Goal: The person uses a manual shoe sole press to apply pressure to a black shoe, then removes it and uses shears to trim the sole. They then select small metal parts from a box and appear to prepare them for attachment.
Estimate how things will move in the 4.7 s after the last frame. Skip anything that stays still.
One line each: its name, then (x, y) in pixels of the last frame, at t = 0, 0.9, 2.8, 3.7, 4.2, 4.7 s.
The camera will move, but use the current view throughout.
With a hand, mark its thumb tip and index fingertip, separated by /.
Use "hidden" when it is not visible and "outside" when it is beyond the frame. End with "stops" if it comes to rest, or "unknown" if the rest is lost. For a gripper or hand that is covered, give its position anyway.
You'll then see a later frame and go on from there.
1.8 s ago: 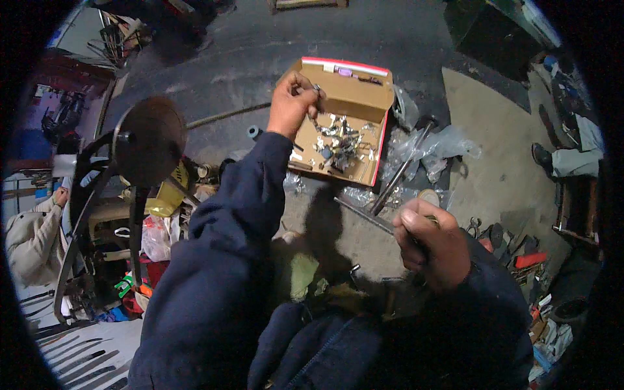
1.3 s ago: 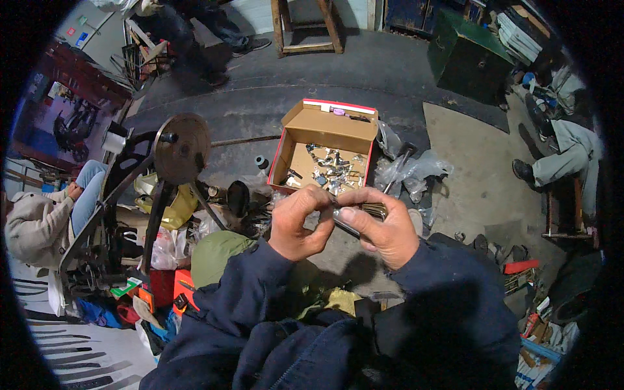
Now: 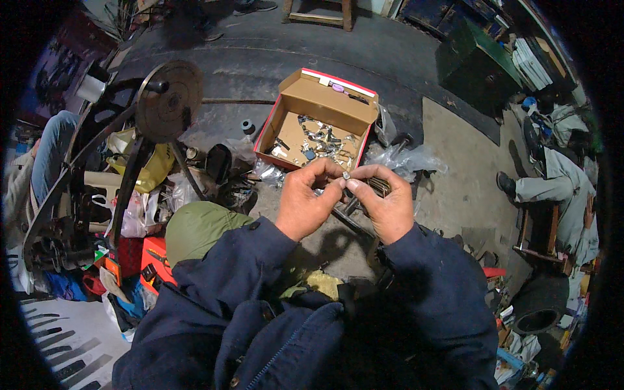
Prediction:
bunch of metal buckles: (378, 186) (373, 187) (384, 188) (392, 198) (405, 199) (397, 207)
small metal zipper slider: (345, 176) (345, 178) (345, 170) (363, 192) (374, 205) (367, 205)
left hand: (342, 182)/(342, 180) (342, 184)/(340, 182) (341, 172)/(343, 173) (362, 190)/(365, 199) (373, 213)/(368, 215) (370, 211)/(365, 208)
right hand: (352, 181)/(351, 178) (350, 186)/(349, 174) (400, 159)/(369, 159) (365, 194)/(368, 191) (382, 196)/(382, 194) (373, 205)/(377, 208)

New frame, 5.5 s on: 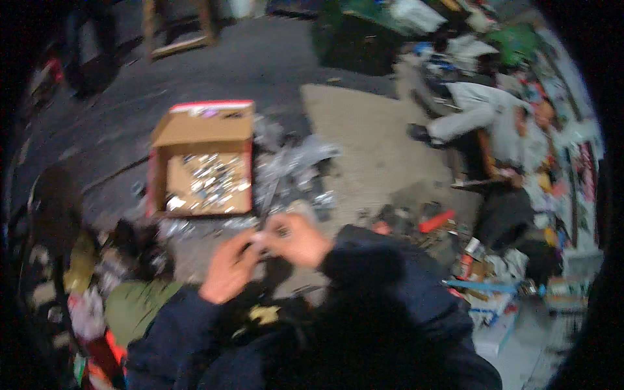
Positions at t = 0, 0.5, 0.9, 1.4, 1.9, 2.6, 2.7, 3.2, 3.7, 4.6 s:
bunch of metal buckles: (282, 232) (267, 215) (254, 215) (344, 203) (369, 195) hidden hidden hidden hidden (383, 167)
small metal zipper slider: (260, 240) (242, 222) (231, 221) (177, 209) hidden hidden hidden hidden hidden hidden
left hand: (260, 246)/(263, 239) (240, 227)/(239, 239) (230, 228)/(235, 217) (181, 219)/(180, 220) (196, 190)/(196, 186) (204, 185)/(202, 183) (207, 185)/(205, 183) (199, 184)/(202, 171) (204, 182)/(206, 168) (217, 192)/(228, 177)
right hand: (255, 240)/(267, 241) (257, 230)/(247, 216) (259, 210)/(245, 203) (353, 165)/(316, 173) (379, 156)/(366, 182) (386, 158)/(383, 178) (389, 167)/(380, 177) (391, 146)/(370, 169) (400, 162)/(385, 168) (400, 169)/(373, 180)

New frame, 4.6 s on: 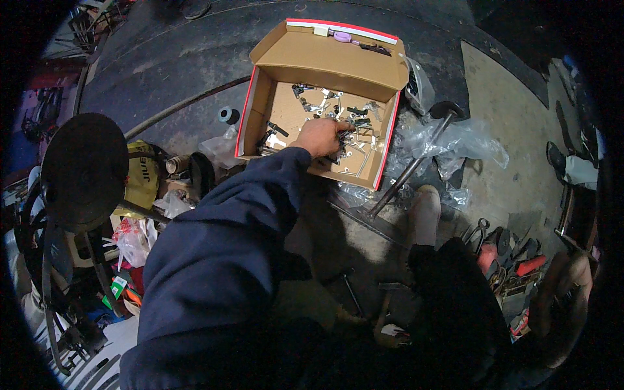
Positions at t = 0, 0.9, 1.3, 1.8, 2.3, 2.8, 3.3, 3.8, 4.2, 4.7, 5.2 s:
bunch of metal buckles: (571, 295) (563, 292) (563, 290) (561, 293) (560, 292) (561, 288) stops
small silver zipper slider: hidden hidden hidden hidden hidden hidden hidden (290, 97) (300, 96) (298, 102) (307, 100)
left hand: (334, 141)/(351, 124) (313, 122)/(317, 97) (319, 119)/(324, 101) (320, 120)/(326, 97) (300, 108)/(294, 85) (297, 110)/(295, 89) (300, 107)/(301, 88) (291, 101)/(291, 95) (304, 102)/(300, 100) (302, 98)/(299, 96) (309, 103)/(303, 99)

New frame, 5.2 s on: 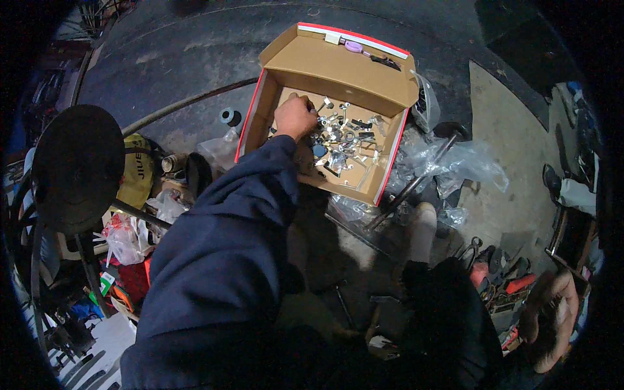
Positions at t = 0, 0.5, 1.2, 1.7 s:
bunch of metal buckles: (549, 310) (550, 324) (469, 337) (421, 317)
small silver zipper slider: (311, 107) (295, 78) (383, 273) (381, 296)
left hand: (313, 111)/(307, 106) (291, 76)/(294, 77) (371, 281)/(391, 251) (356, 297)/(382, 279)
right hand: (567, 292)/(550, 297) (570, 311)/(546, 309) (434, 339)/(452, 310) (390, 317)/(393, 300)

